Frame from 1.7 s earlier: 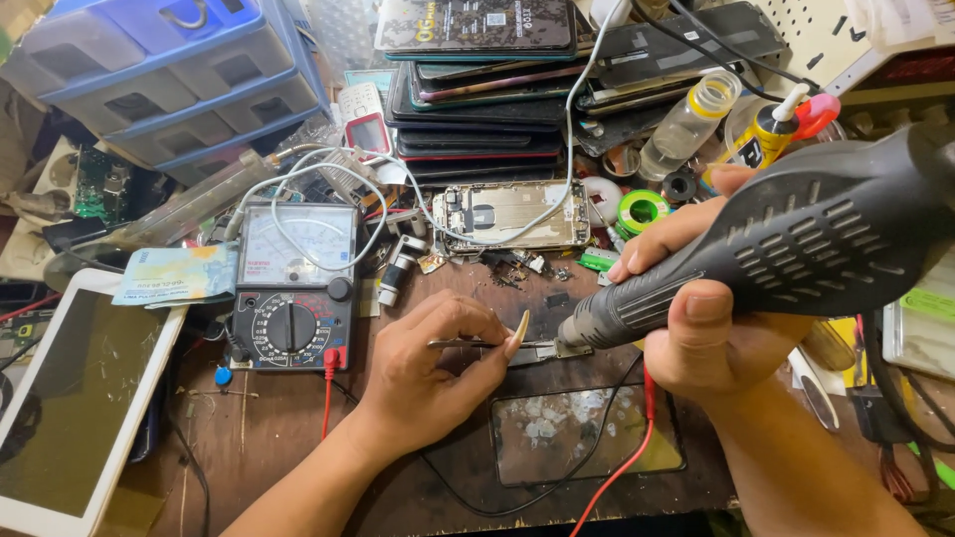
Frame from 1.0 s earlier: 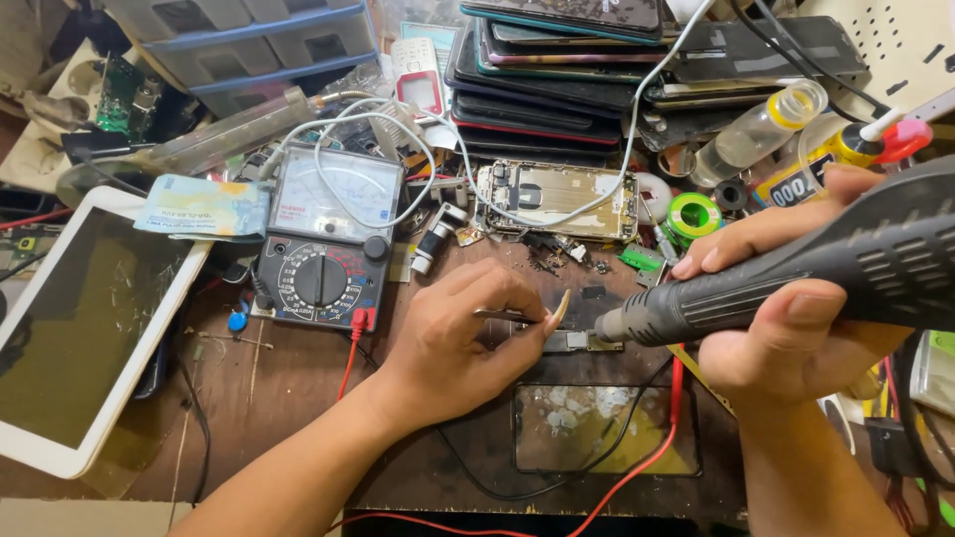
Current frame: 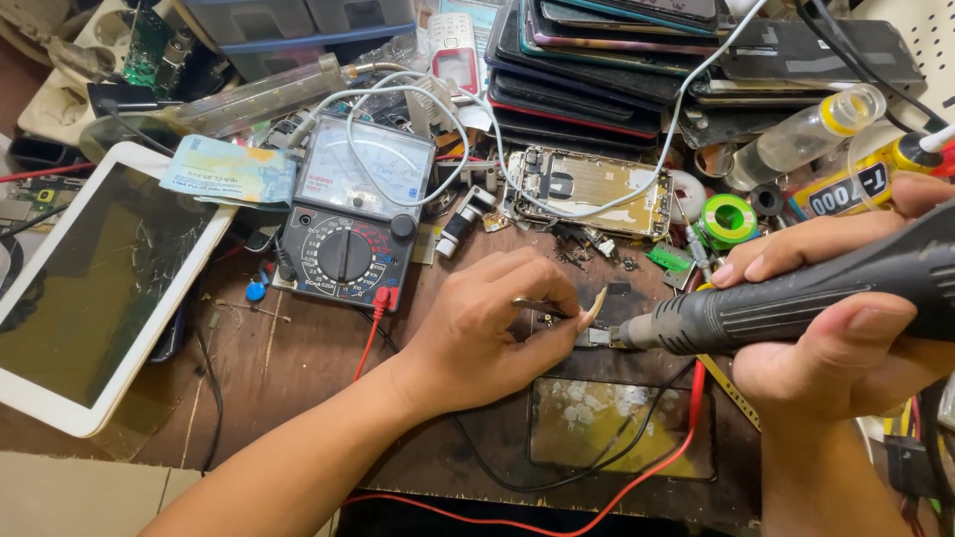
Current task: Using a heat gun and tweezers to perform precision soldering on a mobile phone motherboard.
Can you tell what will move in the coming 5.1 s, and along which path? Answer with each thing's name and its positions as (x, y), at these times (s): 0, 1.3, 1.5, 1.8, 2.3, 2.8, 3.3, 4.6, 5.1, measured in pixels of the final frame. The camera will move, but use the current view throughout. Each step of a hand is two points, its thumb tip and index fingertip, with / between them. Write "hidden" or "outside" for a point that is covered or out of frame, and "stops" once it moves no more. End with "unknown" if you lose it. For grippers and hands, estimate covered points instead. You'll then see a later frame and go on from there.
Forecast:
black heat gun: (828, 294) (838, 289) (846, 283) (886, 283) (929, 285) (927, 285) (925, 283) (931, 279) (942, 273)
metal tweezers: (546, 309) (547, 308) (547, 308) (550, 309) (556, 313) (558, 316) (558, 316) (564, 321) (566, 322)
left hand: (582, 311)/(565, 316) (585, 311)/(564, 313) (586, 312)/(565, 314) (587, 313)/(569, 312) (589, 317)/(576, 316) (590, 320)/(577, 319) (585, 320)/(573, 321) (594, 324)/(584, 322) (599, 327)/(587, 326)
right hand: (882, 299)/(809, 251) (894, 290)/(831, 249) (893, 292)/(796, 283) (888, 284)/(898, 216) (867, 292)/(833, 251) (861, 294)/(813, 262) (863, 295)/(849, 242) (885, 292)/(814, 269) (875, 295)/(854, 241)

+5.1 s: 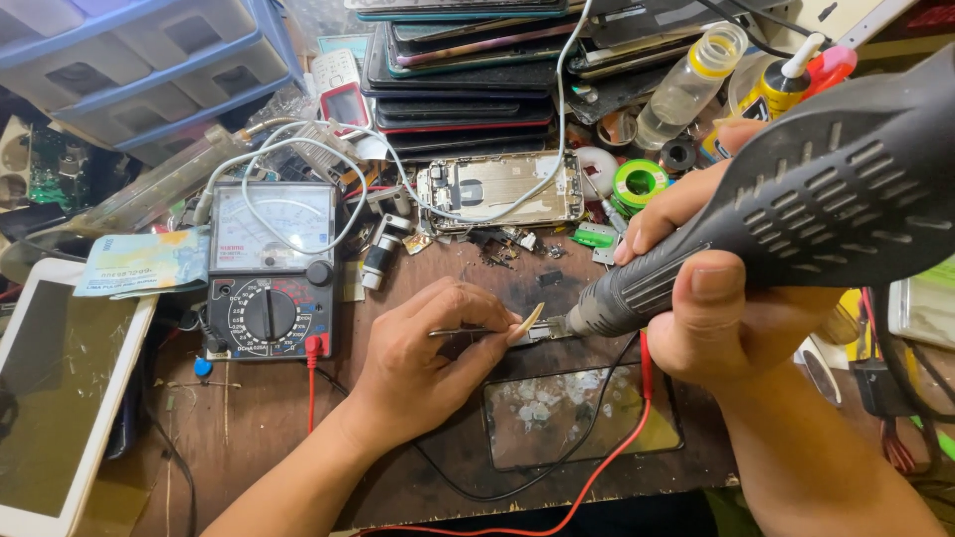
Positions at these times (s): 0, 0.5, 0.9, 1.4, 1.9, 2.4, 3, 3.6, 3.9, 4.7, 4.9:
black heat gun: (768, 216) (772, 202) (779, 196) (778, 202) (779, 200) (791, 196) (805, 183) (790, 196) stops
left hand: (516, 328)/(501, 330) (516, 331)/(501, 331) (525, 339)/(509, 338) (531, 338)/(516, 340) (528, 335)/(514, 341) (531, 340)/(516, 342) (530, 338)/(516, 340) (521, 332)/(504, 338) stops
right hand: (701, 256)/(701, 197) (708, 238)/(679, 214) (714, 240)/(687, 196) (701, 247)/(673, 230) (698, 247)/(692, 198) (707, 241)/(734, 162) (733, 220)/(697, 193) (722, 228)/(684, 209) (722, 230)/(683, 216) (728, 234)/(700, 189) (730, 231)/(689, 216)

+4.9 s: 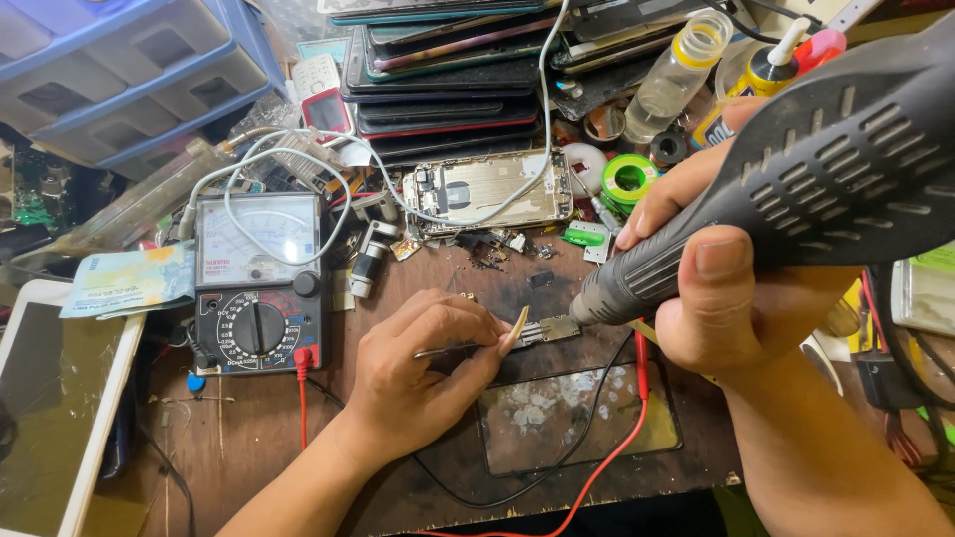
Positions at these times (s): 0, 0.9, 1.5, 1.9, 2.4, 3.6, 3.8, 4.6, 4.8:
metal tweezers: (475, 345) (475, 346) (487, 345) (492, 347) (492, 350) (417, 335) (415, 336) (486, 349) (488, 351)
left hand: (506, 338)/(491, 344) (508, 339)/(492, 342) (529, 340)/(515, 343) (532, 340)/(520, 343) (534, 343)/(522, 343) (460, 314)/(439, 329) (464, 313)/(441, 328) (528, 339)/(516, 345) (531, 342)/(517, 349)
right hand: (708, 233)/(671, 216) (709, 234)/(692, 167) (692, 229)/(674, 194) (680, 229)/(754, 127) (678, 233)/(763, 126) (692, 233)/(740, 130) (688, 234)/(763, 122) (693, 227)/(737, 123) (689, 224)/(741, 118)

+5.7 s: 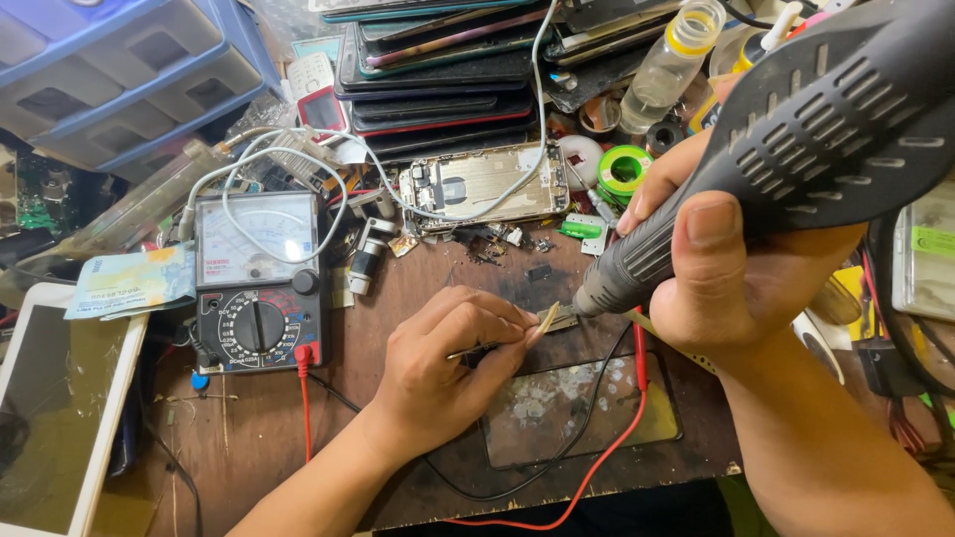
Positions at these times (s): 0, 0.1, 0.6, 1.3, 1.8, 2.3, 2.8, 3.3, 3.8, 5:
black heat gun: (771, 152) (772, 152) (767, 155) (767, 156) (762, 156) (762, 157) (770, 152) (770, 154) (772, 158) (712, 213)
metal tweezers: (492, 345) (492, 344) (492, 346) (493, 347) (489, 347) (489, 347) (491, 346) (491, 346) (488, 345) (463, 339)
left hand: (529, 334)/(515, 341) (531, 334)/(516, 340) (533, 335)/(515, 342) (531, 335)/(517, 342) (532, 335)/(514, 342) (530, 335)/(515, 342) (534, 336)/(519, 343) (533, 335)/(518, 341) (531, 333)/(517, 340) (494, 325)/(480, 334)
right hand: (694, 203)/(728, 105) (686, 201)/(684, 150) (688, 201)/(661, 186) (689, 204)/(659, 203) (684, 205)/(713, 121) (685, 204)/(665, 168) (698, 198)/(663, 203) (692, 203)/(656, 192) (699, 207)/(678, 167) (675, 225)/(695, 160)

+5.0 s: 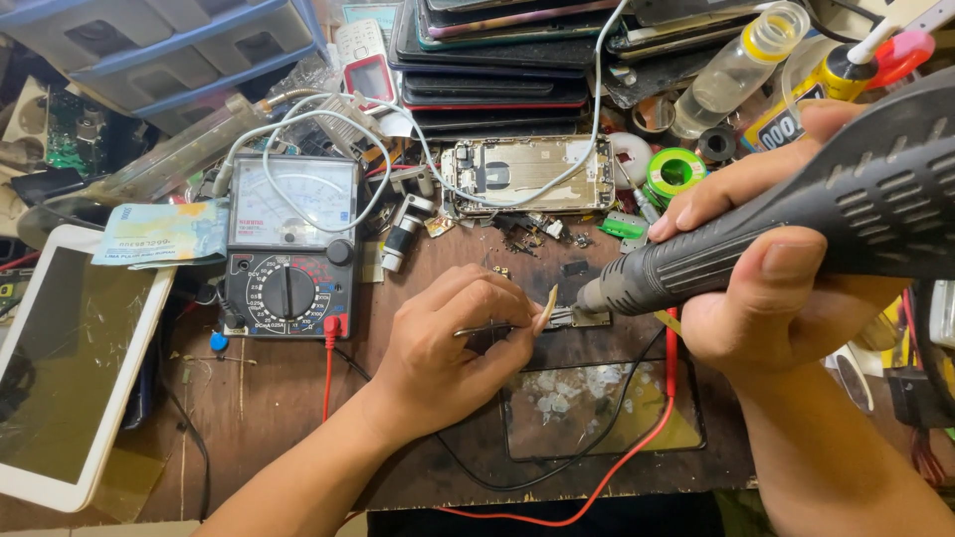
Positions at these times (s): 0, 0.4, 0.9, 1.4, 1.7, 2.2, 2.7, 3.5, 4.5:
black heat gun: (806, 221) (804, 223) (801, 224) (802, 224) (796, 227) (773, 246) (766, 249) (764, 257) (758, 261)
metal tweezers: (504, 327) (504, 328) (503, 329) (477, 317) (478, 312) (478, 317) stops
left hand: (537, 315)/(523, 323) (535, 316)/(522, 327) (535, 318)/(521, 325) (518, 303)/(503, 313) (513, 300)/(499, 310) (514, 302)/(494, 317) (529, 311)/(510, 316) stops
right hand: (776, 228)/(783, 166) (763, 229)/(798, 162) (760, 231)/(798, 155) (776, 224)/(789, 162) (776, 228)/(765, 174) (783, 253)/(710, 254) (781, 240)/(772, 169) (783, 255)/(724, 219) (774, 266)/(714, 249)

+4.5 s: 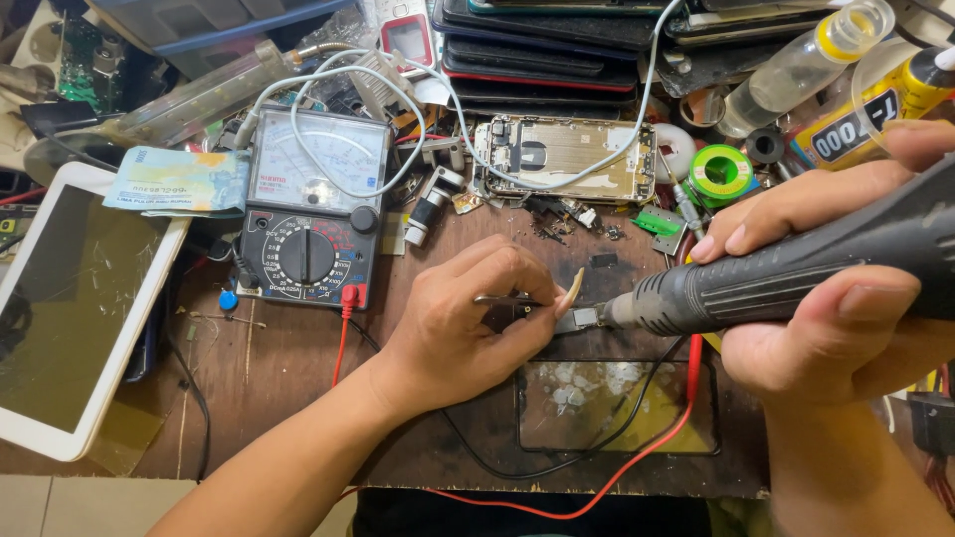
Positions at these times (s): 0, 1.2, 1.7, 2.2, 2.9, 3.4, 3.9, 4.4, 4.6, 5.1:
metal tweezers: (516, 301) (506, 295) (510, 297) (505, 279) (473, 248) (494, 272) (507, 281) (516, 287) stops
left hand: (560, 297)/(541, 304) (554, 284)/(531, 295) (556, 289)/(535, 299) (545, 267)/(528, 278) (519, 233)/(493, 240) (546, 257)/(520, 275) (557, 286)/(530, 287) (561, 298)/(539, 299) stops
right hand: (876, 275)/(777, 252) (873, 264)/(823, 187) (858, 271)/(778, 227) (875, 272)/(765, 248) (856, 277)/(820, 173) (868, 270)/(756, 253) (864, 284)/(784, 219) (868, 272)/(760, 246) (871, 283)/(755, 246) (873, 286)/(770, 258)

